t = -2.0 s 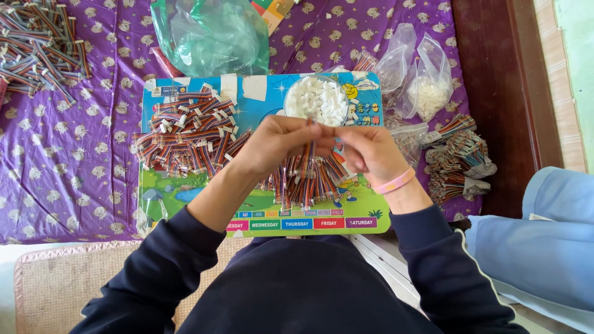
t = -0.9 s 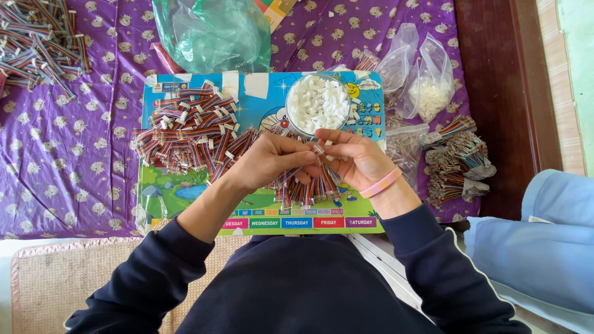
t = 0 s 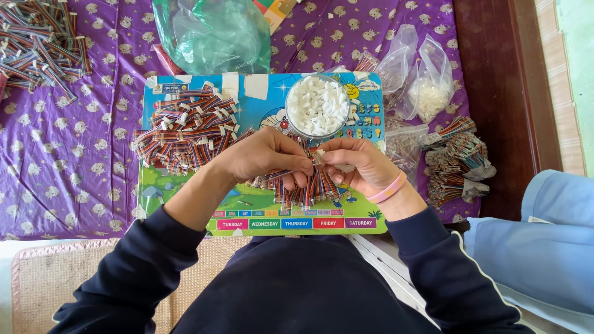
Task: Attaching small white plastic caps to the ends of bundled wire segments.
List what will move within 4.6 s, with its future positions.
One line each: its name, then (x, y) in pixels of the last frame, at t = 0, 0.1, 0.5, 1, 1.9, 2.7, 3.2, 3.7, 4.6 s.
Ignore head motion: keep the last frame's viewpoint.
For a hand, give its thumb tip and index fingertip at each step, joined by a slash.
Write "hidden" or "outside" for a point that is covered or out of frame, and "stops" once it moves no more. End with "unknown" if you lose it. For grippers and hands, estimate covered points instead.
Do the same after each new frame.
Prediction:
multicolored ribbon wire segment: (281, 172) (280, 171) (281, 169) (284, 170) (291, 166) (297, 164) (307, 157) (309, 156) (309, 151)
left hand: (310, 167)/(312, 171) (310, 167)/(313, 171) (310, 167)/(314, 171) (309, 162)/(313, 169) (307, 152)/(312, 162) (303, 154)/(307, 165) (304, 153)/(299, 166) (311, 149)/(304, 156) (309, 155)/(308, 157)

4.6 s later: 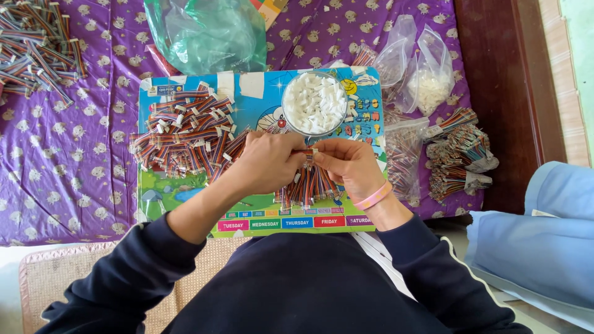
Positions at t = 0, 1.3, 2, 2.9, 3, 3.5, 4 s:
multicolored ribbon wire segment: hidden (332, 156) (317, 147) (312, 178) (315, 182) (299, 182) (272, 185)
left hand: (305, 157)/(304, 159) (319, 162)/(325, 168) (319, 158)/(321, 157) (319, 149)/(328, 152) (324, 166)/(331, 169) (295, 166)/(297, 168) (282, 171)/(287, 173)
right hand: (314, 156)/(314, 150) (344, 159)/(346, 164) (323, 164)/(314, 172) (333, 147)/(327, 159) (324, 142)/(324, 159) (293, 149)/(293, 152) (298, 165)/(292, 154)

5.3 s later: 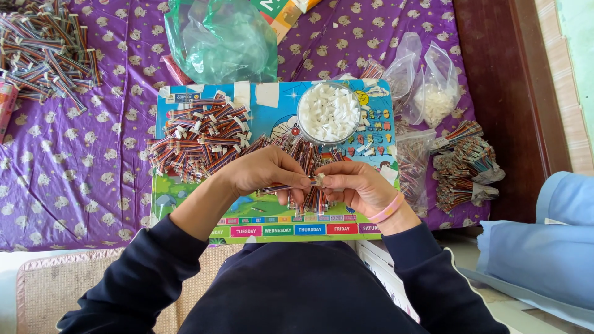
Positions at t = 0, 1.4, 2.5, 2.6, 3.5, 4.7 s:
multicolored ribbon wire segment: (283, 187) (288, 189) (308, 173) (308, 174) hidden hidden
multicolored ribbon wire segment: hidden hidden hidden hidden (342, 177) (314, 153)
left hand: (307, 186)/(311, 188) (315, 183)/(317, 188) (308, 172)/(305, 184) (307, 174)/(304, 188) (295, 156)/(294, 160) (314, 137)/(327, 140)
right hand: (327, 181)/(320, 171) (323, 181)/(322, 172) (315, 173)/(314, 164) (315, 175)/(313, 167) (352, 185)/(351, 191) (318, 177)/(318, 190)

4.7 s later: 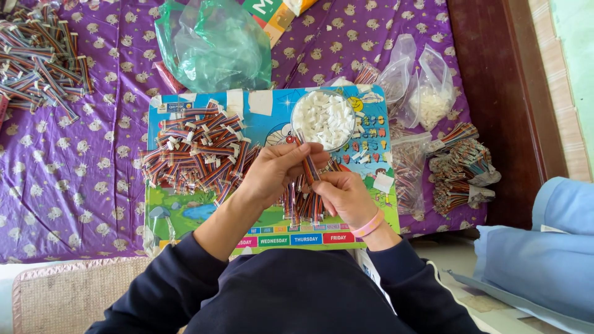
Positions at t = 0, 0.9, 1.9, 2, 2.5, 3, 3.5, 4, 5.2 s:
multicolored ribbon wire segment: (308, 163) (305, 184) (288, 175) (284, 173) (288, 187) (283, 191) (275, 187) (274, 187) (283, 192)
small white plastic cap: hidden hidden (309, 144) (305, 145) (318, 168) (313, 171) (314, 174) (312, 175) (310, 178)
left hand: (308, 147)/(321, 149) (324, 168)/(314, 191) (306, 155)/(311, 158) (303, 151)/(309, 155) (313, 174)/(321, 176) (309, 185)/(315, 187) (303, 188)/(304, 190) stops
right hand: (313, 186)/(313, 200) (314, 152)/(314, 158) (322, 142)/(313, 134) (322, 158)/(309, 135) (313, 177)/(307, 172) (320, 176)/(312, 171) (320, 177)/(311, 169) (319, 179)/(311, 170) (310, 184)/(309, 177)

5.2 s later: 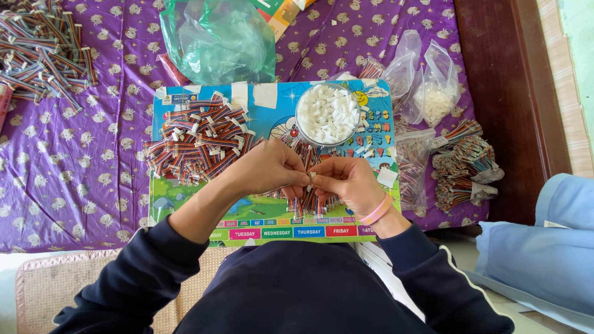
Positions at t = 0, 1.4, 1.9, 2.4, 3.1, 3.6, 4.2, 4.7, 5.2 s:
multicolored ribbon wire segment: (285, 187) (302, 172) hidden hidden hidden hidden hidden hidden hidden
multicolored ribbon wire segment: hidden hidden hidden hidden hidden hidden (346, 170) (328, 167) (316, 161)
small white plastic cap: (313, 174) (310, 163) hidden hidden hidden hidden hidden hidden hidden
left hand: (303, 181)/(308, 187) (303, 168)/(307, 181) (236, 144)/(235, 134) (284, 218)/(291, 197) (327, 148)/(312, 148) (324, 155)/(315, 163) (309, 167)/(305, 171) (319, 170)/(329, 172) (329, 172)/(332, 181)
right hand: (312, 180)/(311, 174) (312, 168)/(310, 163) (307, 136)/(317, 109) (308, 121)/(310, 115) (328, 106)/(321, 104) (354, 140)/(347, 137) (352, 184)/(360, 181) (338, 175)/(334, 180) (320, 181)/(316, 191)

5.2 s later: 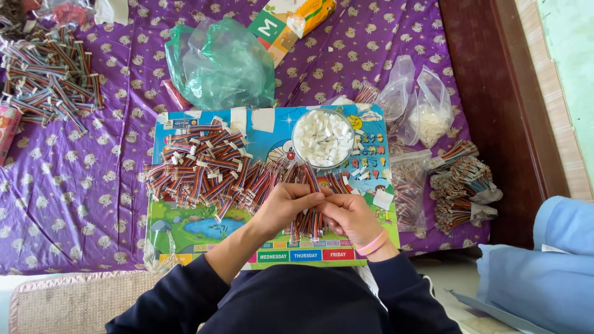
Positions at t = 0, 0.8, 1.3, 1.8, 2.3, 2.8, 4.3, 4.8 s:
multicolored ribbon wire segment: (314, 184) (308, 226) (299, 213) (298, 215) (298, 204) (294, 192) (292, 196) (290, 194)
small white plastic cap: hidden hidden hidden (322, 195) (327, 186) (330, 175) stops
handful of white plastic caps: hidden hidden (344, 202) (334, 212) (351, 201) (358, 190) (361, 195) (358, 195)
left hand: (326, 195)/(329, 203) (332, 209)/(328, 223) (314, 200)/(321, 205) (319, 204)/(324, 211) (322, 197)/(328, 199) (322, 183)/(325, 187) (321, 194)/(323, 197) (319, 191)/(321, 195)
right hand: (318, 203)/(314, 213) (312, 193)/(307, 197) (336, 190)/(327, 182) (324, 192)/(317, 191) (332, 185)/(323, 176) stops

